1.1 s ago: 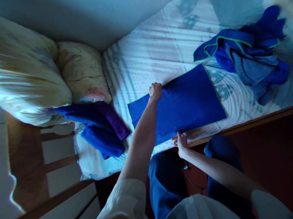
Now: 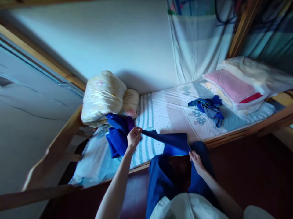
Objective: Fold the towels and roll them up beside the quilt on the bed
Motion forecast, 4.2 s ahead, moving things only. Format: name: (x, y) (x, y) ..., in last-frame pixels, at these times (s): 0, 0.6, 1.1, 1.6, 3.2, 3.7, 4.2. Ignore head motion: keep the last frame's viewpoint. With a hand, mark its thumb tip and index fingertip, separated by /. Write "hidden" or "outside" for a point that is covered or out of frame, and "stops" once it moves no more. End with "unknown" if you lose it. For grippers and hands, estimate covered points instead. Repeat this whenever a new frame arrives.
blue towel with green trim: (168, 141) (165, 151) (161, 147) (166, 152) (170, 130) (169, 133) (169, 134)
left hand: (141, 129)/(141, 129) (122, 142)/(123, 139) (115, 152)/(116, 148) (132, 140)/(131, 139) (153, 147)/(152, 146) (156, 144)/(158, 141) (188, 147)/(191, 143)
right hand: (189, 151)/(189, 155) (198, 136)/(201, 132) (200, 131)/(200, 127) (192, 126)/(194, 123) (189, 139)/(190, 137) (187, 133)/(188, 133) (182, 123)/(181, 120)

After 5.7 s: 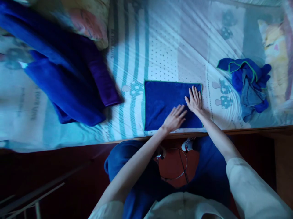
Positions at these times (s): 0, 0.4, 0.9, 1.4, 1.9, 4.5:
blue towel with green trim: (172, 103) (172, 103) (172, 103) (172, 103) (172, 103) (176, 109)
left hand: (184, 120)/(187, 113) (162, 106)/(160, 95) (165, 101)/(159, 92) (170, 111)/(166, 101) (161, 119)/(154, 110) unknown
right hand: (186, 98)/(188, 88) (189, 96)/(193, 86) (187, 96)/(191, 86) (180, 109)/(183, 98) (190, 113)/(194, 103) (202, 126)/(201, 121)

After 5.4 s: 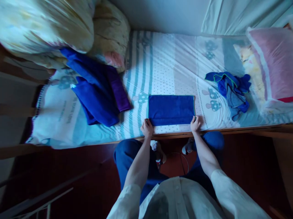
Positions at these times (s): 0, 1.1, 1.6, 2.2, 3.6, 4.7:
left hand: (148, 119)/(148, 119) (147, 119)/(148, 119) (149, 123)/(152, 120) (152, 127)/(151, 119) (145, 125)/(145, 121) (144, 122)/(145, 121)
right hand: (194, 115)/(194, 116) (196, 116)/(194, 116) (195, 117)/(192, 117) (191, 123)/(192, 119) (194, 120)/(194, 117) (194, 116)/(194, 116)

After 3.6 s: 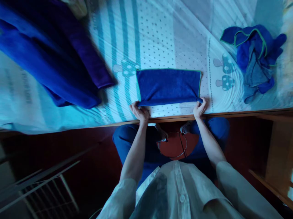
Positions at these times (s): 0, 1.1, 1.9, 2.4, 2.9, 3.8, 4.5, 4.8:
left hand: (139, 106)/(139, 101) (136, 102)/(138, 101) (137, 102)/(139, 102) (141, 103)/(143, 99) (147, 107)/(144, 98) (135, 104)/(133, 100) (137, 102)/(138, 99) (137, 102)/(137, 97)

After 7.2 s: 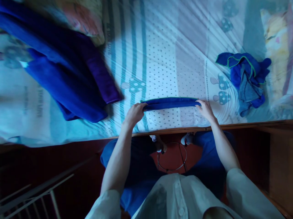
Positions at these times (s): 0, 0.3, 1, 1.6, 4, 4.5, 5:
blue towel with green trim: (171, 103) (171, 105) (170, 109) (170, 108) (99, 73) (99, 76) (82, 74)
left hand: (144, 108)/(148, 105) (142, 108)/(144, 104) (141, 112)/(141, 108) (147, 114)/(153, 104) (105, 98)/(100, 91) (103, 98)/(97, 92) (92, 92)/(51, 85)
right hand: (196, 105)/(194, 101) (196, 102)/(197, 100) (197, 107)/(197, 104) (183, 107)/(181, 103) unknown

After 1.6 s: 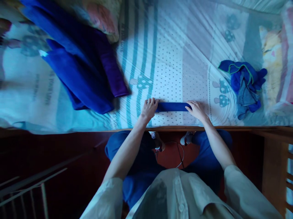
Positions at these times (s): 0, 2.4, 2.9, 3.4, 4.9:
blue towel with green trim: (172, 106) (112, 68) (112, 70) (99, 67) (118, 77)
left hand: (151, 110)/(157, 101) (117, 90)/(112, 84) (116, 91)/(110, 85) (107, 84)/(71, 74) (172, 112)/(170, 109)

